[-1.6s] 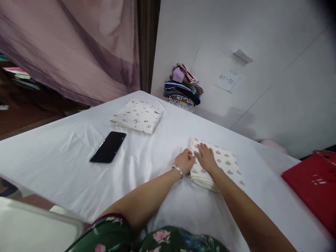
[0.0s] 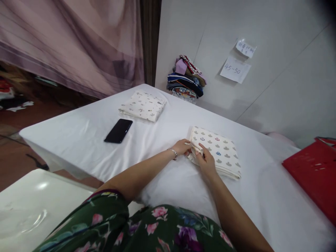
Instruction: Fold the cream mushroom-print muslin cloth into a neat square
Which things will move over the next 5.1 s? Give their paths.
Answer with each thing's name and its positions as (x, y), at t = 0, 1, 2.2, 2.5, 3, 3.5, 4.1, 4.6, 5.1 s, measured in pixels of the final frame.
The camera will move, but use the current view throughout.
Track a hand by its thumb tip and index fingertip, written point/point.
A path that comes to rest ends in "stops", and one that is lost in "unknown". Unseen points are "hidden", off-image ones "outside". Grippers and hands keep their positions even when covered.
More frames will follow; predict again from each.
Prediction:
left hand: (192, 146)/(191, 144) (192, 159)/(190, 154) (188, 153)/(186, 154) (189, 151)/(188, 152) (189, 151)/(190, 149) (188, 150)/(190, 150) (192, 153)/(194, 152) (192, 152)/(194, 150) (195, 153)/(197, 152)
right hand: (197, 153)/(199, 144) (200, 155)/(198, 146) (204, 157)/(201, 147) (209, 152)/(207, 145) (205, 155)/(203, 147) (198, 160)/(195, 149) (211, 148)/(210, 143) stops

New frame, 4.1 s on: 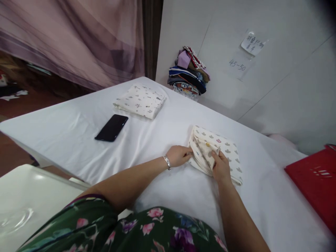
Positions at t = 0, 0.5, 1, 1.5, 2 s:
right hand: (212, 152)/(211, 146) (208, 152)/(207, 147) (209, 152)/(209, 145) (203, 156)/(203, 148) (196, 162)/(200, 146)

